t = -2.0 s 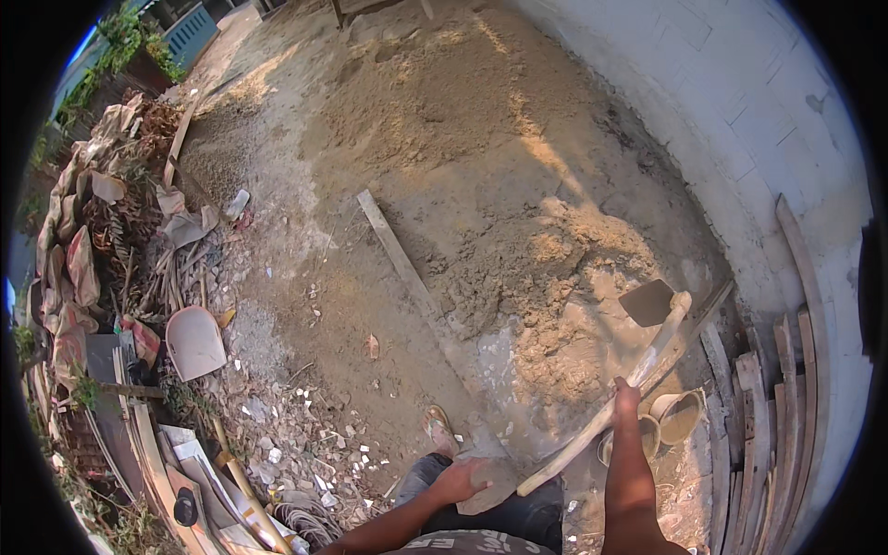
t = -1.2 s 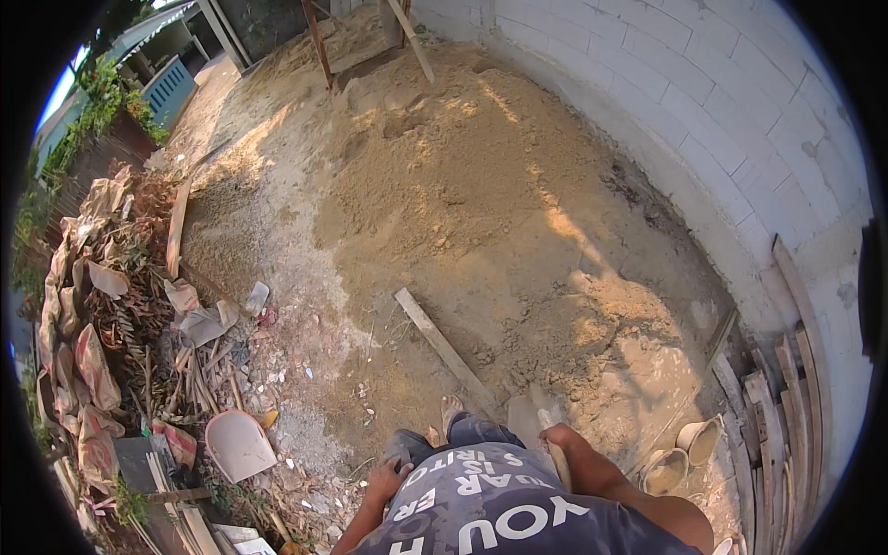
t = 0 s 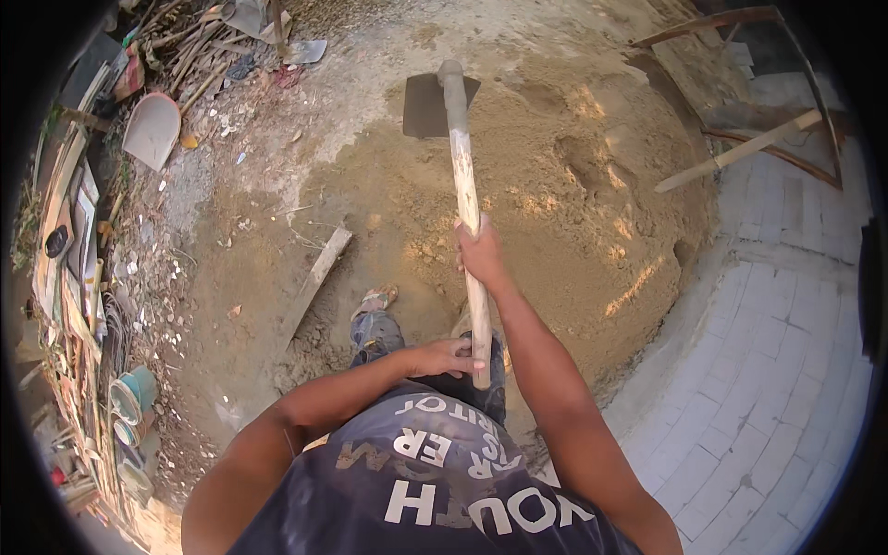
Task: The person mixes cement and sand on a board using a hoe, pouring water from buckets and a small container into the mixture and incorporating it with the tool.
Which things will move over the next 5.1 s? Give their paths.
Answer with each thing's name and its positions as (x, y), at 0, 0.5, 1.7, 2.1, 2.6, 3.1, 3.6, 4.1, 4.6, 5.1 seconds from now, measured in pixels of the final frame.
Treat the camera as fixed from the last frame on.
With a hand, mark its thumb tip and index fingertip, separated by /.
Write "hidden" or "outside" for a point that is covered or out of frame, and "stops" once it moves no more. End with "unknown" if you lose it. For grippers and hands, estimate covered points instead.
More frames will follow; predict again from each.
wooden-handled hoe: (468, 208) (503, 261) (390, 496) (357, 522) (370, 480) (479, 294) (567, 328) (421, 483) (343, 506) (373, 457)
left hand: (482, 357)/(485, 352) (555, 299)/(559, 303) (467, 515)/(462, 516) (417, 507)/(419, 509) (462, 496)/(460, 495) (531, 377)/(526, 381) (602, 373)/(602, 373) (469, 525)/(471, 517) (407, 499)/(405, 502) (460, 476)/(452, 474)
right hand: (462, 225)/(472, 226) (491, 266)/(502, 264) (364, 485)/(367, 484) (339, 526)/(339, 522) (380, 492)/(381, 487) (468, 308)/(479, 283) (547, 294)/(548, 298) (376, 447)/(379, 443) (323, 508)/(323, 505) (373, 470)/(375, 466)

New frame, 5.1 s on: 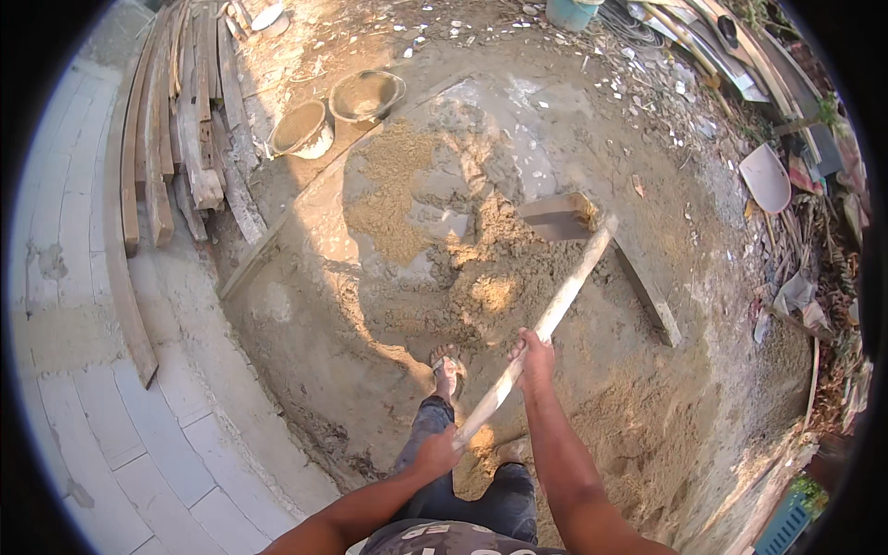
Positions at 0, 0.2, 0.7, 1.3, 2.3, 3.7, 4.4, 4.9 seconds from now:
wooden-handled hoe: (541, 333) (587, 418) (587, 502) (578, 493) (297, 255) (634, 464) (636, 256) (525, 84)
left hand: (460, 445)/(454, 428) (497, 495)/(491, 484) (548, 544)/(544, 540) outside/(541, 546) (311, 371)/(307, 366) (629, 498)/(625, 499) (669, 393)/(644, 388) (647, 178)/(624, 188)
right hand: (524, 327)/(526, 330) (582, 417)/(585, 419) (579, 488)/(579, 492) (600, 442)/(596, 445) (292, 223)/(296, 222) (606, 440)/(601, 443) (606, 216)/(606, 226) (496, 67)/(497, 68)

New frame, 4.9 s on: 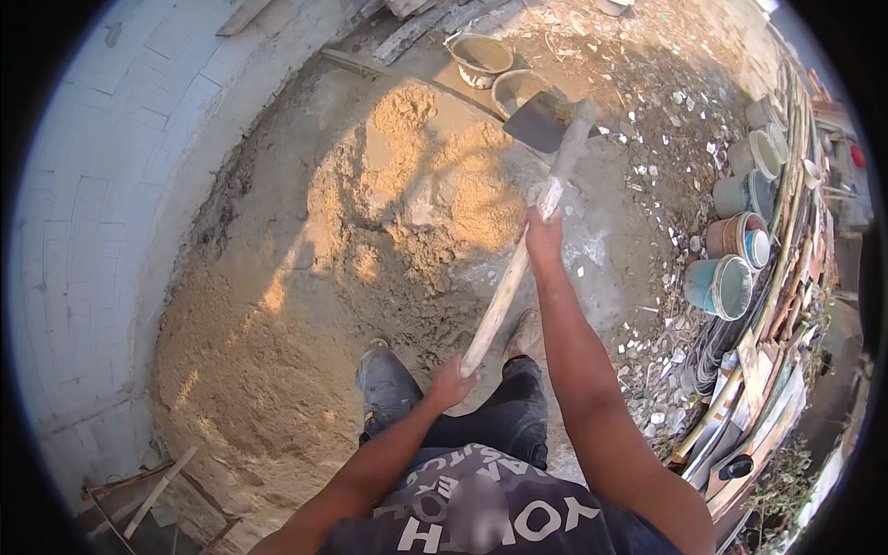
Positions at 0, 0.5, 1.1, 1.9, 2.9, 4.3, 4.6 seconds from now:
wooden-handled hoe: (527, 243) (593, 325) (565, 255) (527, 246) (487, 227) (449, 139) (471, 184)
left hand: (474, 377)/(463, 357) (561, 437)/(545, 433) (651, 272)/(655, 279) (547, 329)/(539, 331) (547, 318)/(541, 322) (522, 226)/(517, 232) (548, 239)/(548, 250)
right hand: (531, 210)/(536, 214) (585, 291)/(586, 293) (550, 255)/(549, 242) (510, 223)/(514, 225) (474, 226)/(481, 223) (433, 146)/(441, 141) (463, 183)/(470, 175)

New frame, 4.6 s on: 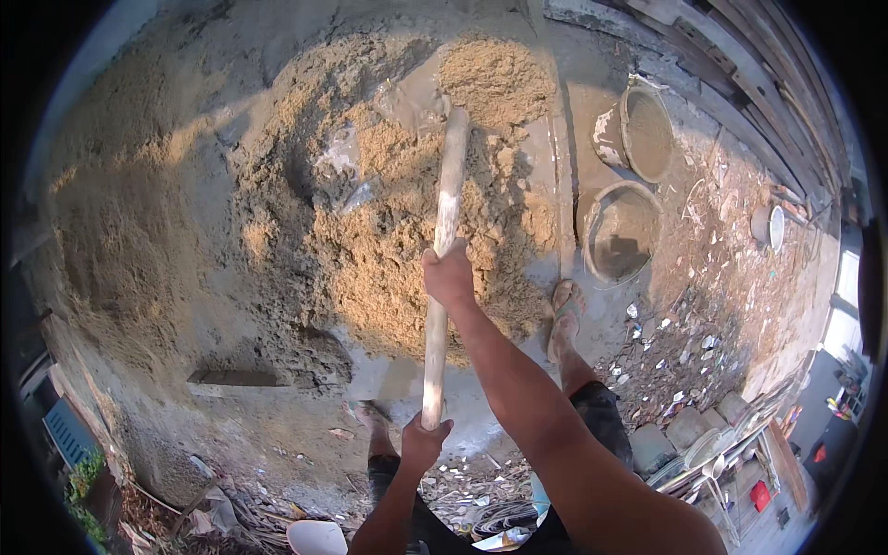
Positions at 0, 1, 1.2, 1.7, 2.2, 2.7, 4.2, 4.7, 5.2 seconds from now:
wooden-handled hoe: (443, 261) (516, 104) (503, 184) (413, 272) (456, 259) (450, 205) (606, 346) (565, 122) (598, 107)
left hand: (452, 421)/(440, 424) (505, 271)/(497, 271) (503, 314)/(490, 308) (393, 441)/(387, 435) (470, 412)/(460, 408) (520, 332)/(518, 342) (721, 286)/(713, 289) (638, 34)/(634, 31) (690, 58)/(680, 63)
right hand: (433, 253)/(454, 247) (498, 90)/(512, 94) (491, 154)/(501, 160) (378, 303)/(401, 287) (441, 261)/(458, 247) (415, 188)/(431, 171) (672, 427)/(658, 412) (560, 130)/(548, 127) (651, 139)/(633, 132)

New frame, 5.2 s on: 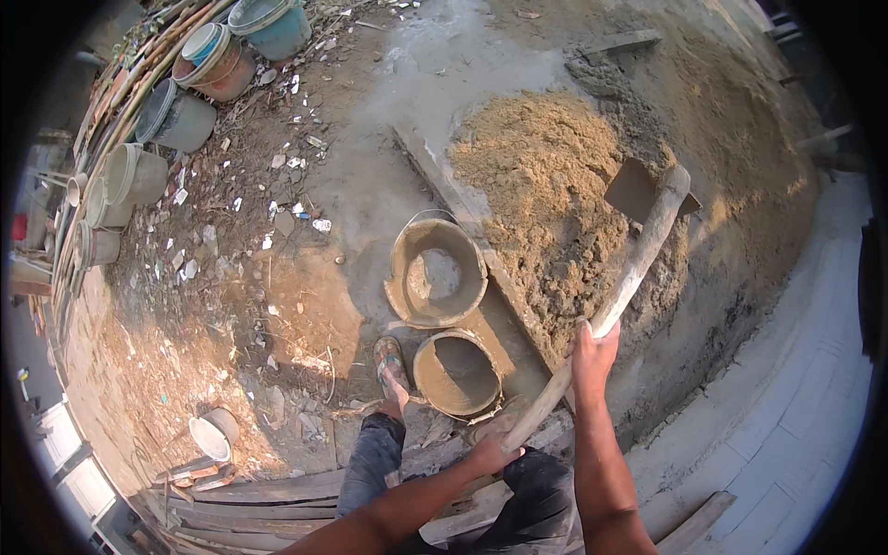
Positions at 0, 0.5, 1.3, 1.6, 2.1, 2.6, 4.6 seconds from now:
wooden-handled hoe: (606, 316) (557, 242) (525, 198) (583, 264) (528, 189) (641, 214) (615, 261)
left hand: (524, 450)/(514, 443) (608, 337)/(608, 345) (578, 297)/(578, 303) (622, 414)/(612, 425) (580, 267)/(580, 280) (596, 351)/(586, 348) (335, 373)/(344, 346)
right hand: (584, 322)/(595, 315) (534, 228)/(542, 221) (501, 180)/(508, 178) (568, 260)/(576, 255) (512, 159)/(520, 156) (620, 202)/(624, 204) (593, 293)/(607, 281)

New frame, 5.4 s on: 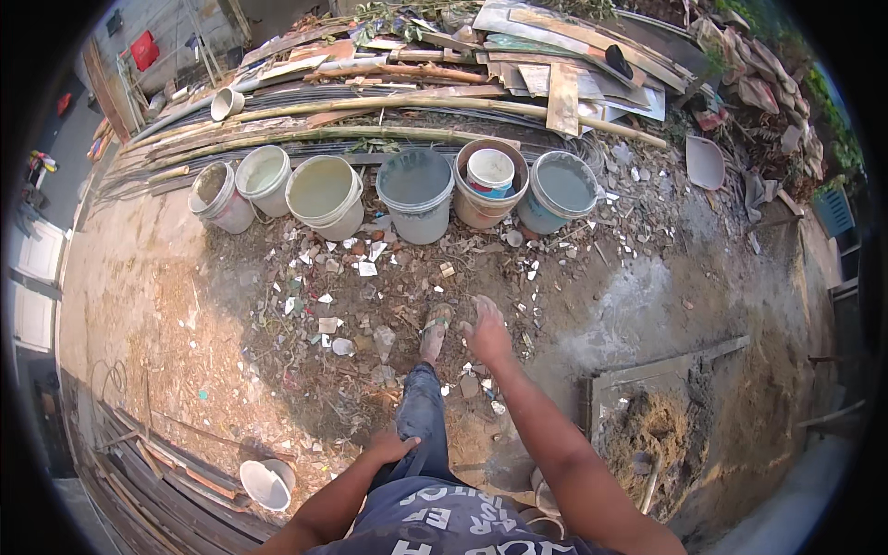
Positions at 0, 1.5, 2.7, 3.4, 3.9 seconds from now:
small blue and white paint container: (490, 171) (515, 160) (751, 436) (716, 212) (559, 161)
left hand: (424, 443)/(393, 420) (402, 263)/(396, 274) (597, 242)/(587, 240) (698, 176)/(693, 189) (564, 158)/(563, 143)
right hand: (466, 324)/(478, 297) (495, 170)/(495, 169) (739, 475)/(733, 463) (709, 243)/(694, 231) (616, 381)/(609, 396)

